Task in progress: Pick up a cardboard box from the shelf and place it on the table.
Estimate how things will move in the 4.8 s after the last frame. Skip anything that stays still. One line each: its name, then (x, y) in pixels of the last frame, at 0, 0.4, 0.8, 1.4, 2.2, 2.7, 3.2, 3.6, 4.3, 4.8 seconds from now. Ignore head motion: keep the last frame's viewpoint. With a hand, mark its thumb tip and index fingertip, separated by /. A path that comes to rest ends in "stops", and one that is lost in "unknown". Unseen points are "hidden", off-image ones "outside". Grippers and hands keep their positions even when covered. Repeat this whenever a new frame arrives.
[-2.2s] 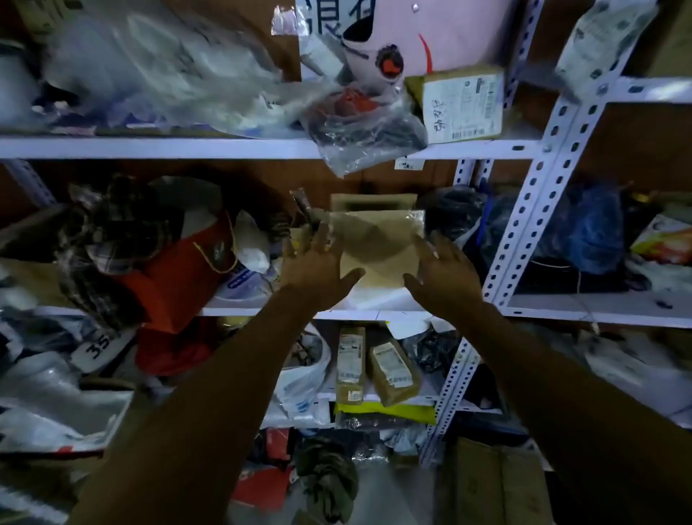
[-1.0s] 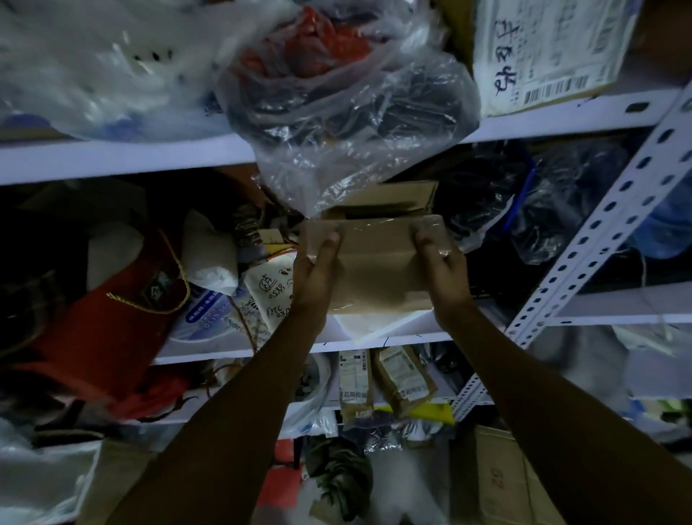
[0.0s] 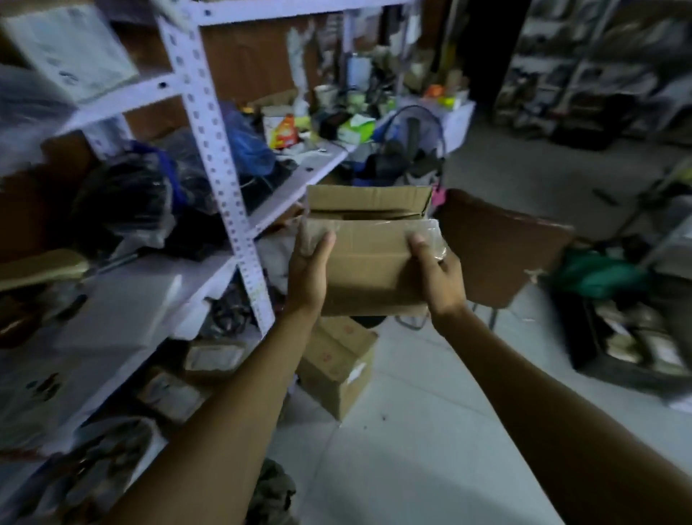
small brown cardboard box: (371, 255) (676, 303) outside outside outside outside outside outside outside outside
left hand: (331, 230)/(310, 220) (631, 258)/(592, 248) outside outside outside outside outside outside outside outside
right hand: (416, 234)/(412, 231) outside outside outside outside outside outside outside outside outside

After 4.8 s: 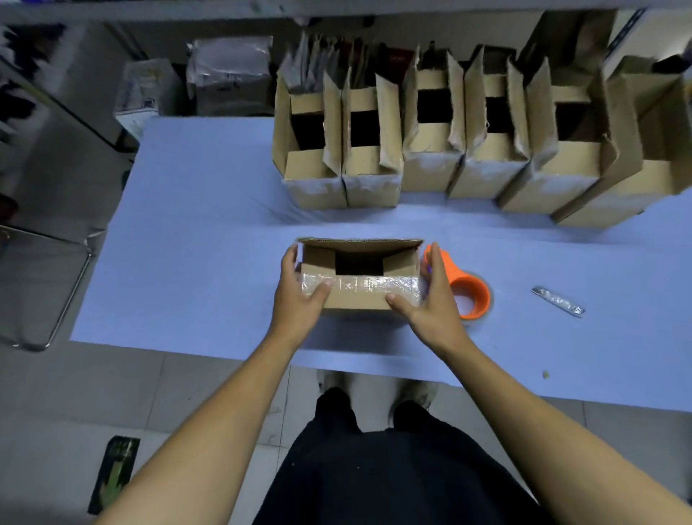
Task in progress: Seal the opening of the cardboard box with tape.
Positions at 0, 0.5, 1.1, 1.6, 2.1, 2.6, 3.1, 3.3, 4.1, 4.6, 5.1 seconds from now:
small brown cardboard box: (361, 280) (354, 275) (373, 267) (380, 271) (370, 282) (370, 282) (370, 282) (370, 282) (370, 282) (382, 276) (386, 279)
orange and blue tape dispenser: (458, 286) (458, 286) (464, 276) (400, 213) (383, 233) (371, 239) (385, 245) stops
left hand: (329, 280)/(296, 241) (345, 295)/(342, 268) (361, 299)/(361, 262) (367, 283)/(376, 251) (329, 214)/(348, 231) (330, 229)/(335, 239) (309, 246)/(316, 247) (306, 244)/(314, 248) (333, 246)/(324, 272) (333, 240)/(346, 251) (338, 248)/(345, 233)
right hand: (389, 295)/(427, 245) (386, 294)/(384, 269) (450, 302)/(448, 260) (391, 237)/(409, 199) (377, 260)/(385, 221) (366, 261)/(369, 228) (381, 263)/(383, 216) (380, 266)/(382, 218) (378, 255)/(379, 208) (382, 252)/(385, 202) (375, 251)/(382, 196)

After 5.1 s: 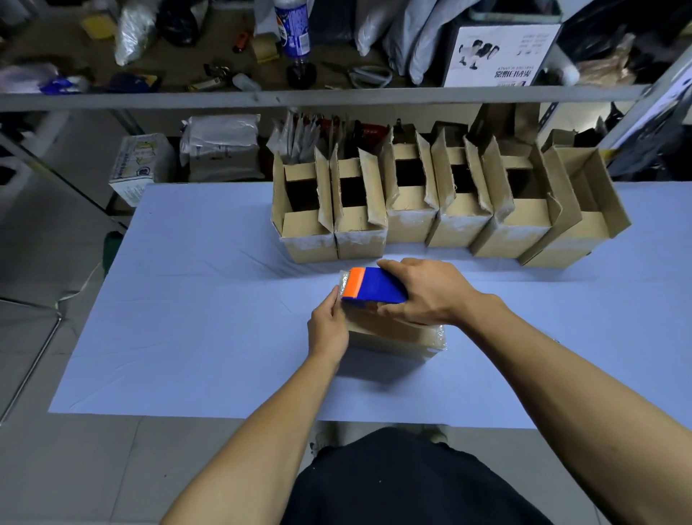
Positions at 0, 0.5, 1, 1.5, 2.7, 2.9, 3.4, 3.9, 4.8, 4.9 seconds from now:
small brown cardboard box: (389, 322) (399, 320) (401, 319) (403, 316) (373, 303) (376, 303) (366, 308) (375, 349) (389, 365) (389, 365)
orange and blue tape dispenser: (381, 288) (413, 302) (449, 311) (449, 309) (472, 319) (463, 319) (435, 326) (452, 298) (445, 286) (446, 285)
left hand: (337, 297)/(342, 282) (337, 295)/(345, 284) (340, 295)/(337, 271) (410, 355)/(393, 286) (400, 336)/(402, 290) (402, 334)/(403, 290) (401, 339)/(398, 293) (384, 309)/(364, 280) (411, 260)/(416, 276) (410, 256)/(415, 273)
right hand: (374, 298)/(376, 249) (416, 311)/(406, 262) (453, 320)/(444, 271) (451, 314)/(440, 269) (476, 338)/(474, 312) (461, 333)/(461, 285) (431, 334)/(435, 316) (437, 303)/(455, 274) (442, 312)/(445, 266) (445, 312)/(446, 265)

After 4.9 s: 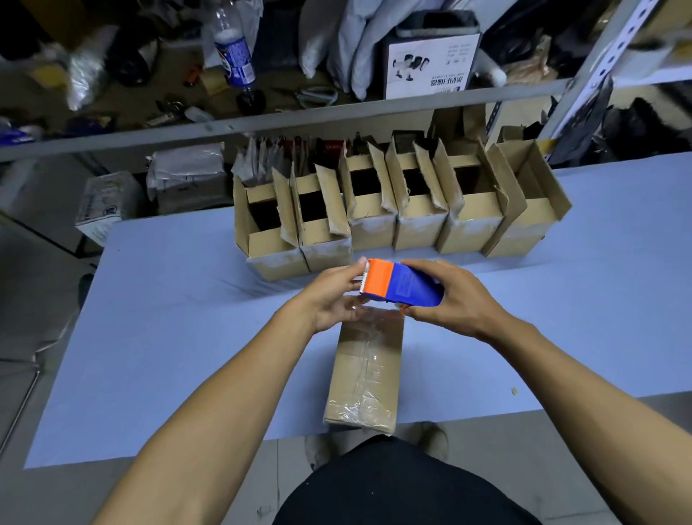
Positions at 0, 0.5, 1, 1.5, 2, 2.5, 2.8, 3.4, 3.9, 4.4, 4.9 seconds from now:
small brown cardboard box: (364, 369) (364, 369) (364, 369) (364, 369) (364, 369) (364, 369) (364, 369) (364, 369) (368, 363) (373, 367) (384, 373)
orange and blue tape dispenser: (403, 284) (405, 288) (409, 293) (415, 290) (409, 297) (425, 309) (426, 310) (427, 311) (452, 316) (462, 321) (438, 313)
left hand: (368, 260)/(375, 276) (373, 277)/(382, 290) (376, 291)/(382, 297) (369, 279)/(374, 283) (368, 285)/(371, 292) (335, 290)/(337, 298) (335, 293)/(339, 300) (331, 292)/(319, 283) (398, 348)/(367, 297) (403, 348)/(384, 299) (408, 346)/(382, 298)
right hand: (405, 309)/(402, 264) (403, 314)/(404, 264) (408, 316)/(405, 267) (414, 314)/(411, 268) (409, 320)/(407, 276) (426, 328)/(421, 289) (429, 329)/(422, 292) (427, 328)/(428, 285) (449, 332)/(448, 287) (457, 332)/(444, 292) (436, 326)/(438, 291)

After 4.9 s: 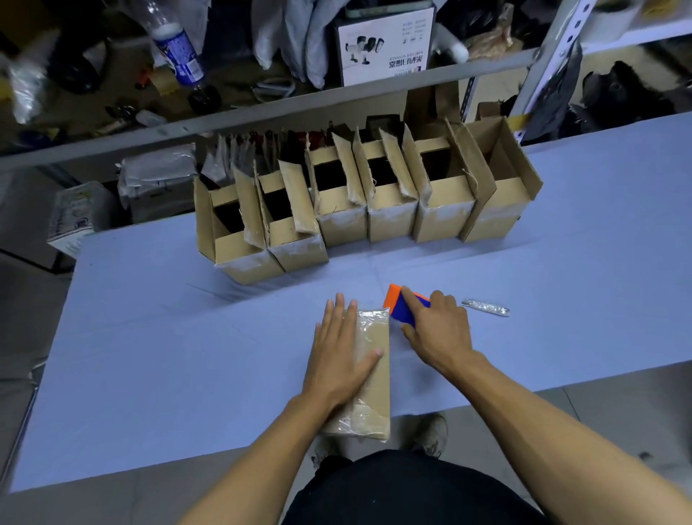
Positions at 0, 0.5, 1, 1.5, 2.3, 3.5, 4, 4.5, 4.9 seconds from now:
small brown cardboard box: (357, 372) (356, 371) (362, 382) (325, 311) (334, 324) (329, 352) (340, 357) (335, 362) (335, 362)
orange and blue tape dispenser: (409, 307) (408, 300) (408, 300) (408, 300) (408, 300) (407, 297) (392, 287) (358, 256) (340, 267)
left hand: (378, 344)/(350, 296) (334, 314)/(327, 300) (330, 312)/(332, 323) (314, 299)/(291, 279) (287, 309)/(277, 300) (348, 333)/(345, 298) (356, 327)/(348, 299) (328, 242)/(332, 252) (304, 258)/(307, 265)
right hand: (408, 320)/(409, 283) (399, 312)/(390, 306) (366, 307)/(370, 317) (341, 290)/(347, 275) (345, 307)/(366, 309) (387, 325)/(401, 305) (397, 288)/(410, 282) (360, 282)/(374, 254) (348, 288)/(353, 255)

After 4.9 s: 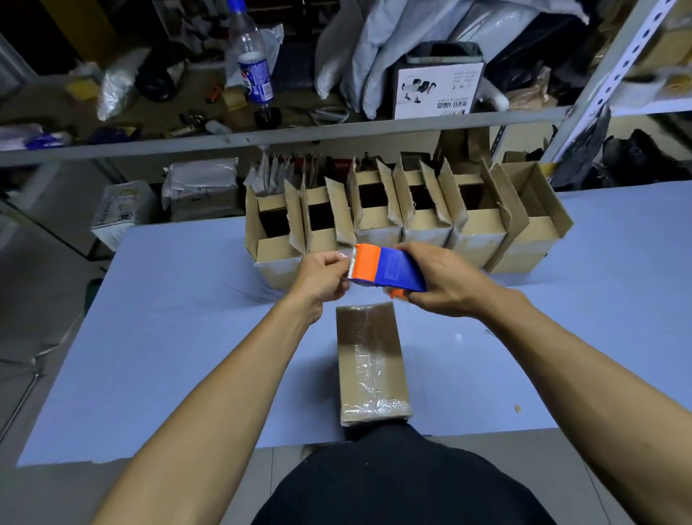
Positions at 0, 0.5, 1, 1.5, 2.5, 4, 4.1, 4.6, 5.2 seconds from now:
small brown cardboard box: (372, 363) (372, 363) (372, 363) (365, 360) (374, 356) (365, 365) (369, 369) (349, 311) (347, 312)
orange and blue tape dispenser: (390, 270) (420, 294) (420, 297) (426, 301) (438, 306) (428, 324) stops
left hand: (350, 261)/(353, 268) (323, 302)/(326, 307) (327, 305)/(332, 309) (333, 302)/(318, 314) (397, 346)/(384, 297) (340, 314)/(338, 308) (336, 314)/(336, 314) (324, 273)/(326, 283) (341, 285)/(317, 265)
right hand: (392, 292)/(399, 263) (424, 315)/(424, 288) (422, 316)/(426, 294) (426, 319)/(430, 299) (425, 320)/(419, 280) (397, 313)/(399, 330) (386, 309)/(387, 327) (375, 262)/(375, 277) (355, 282)/(355, 270)

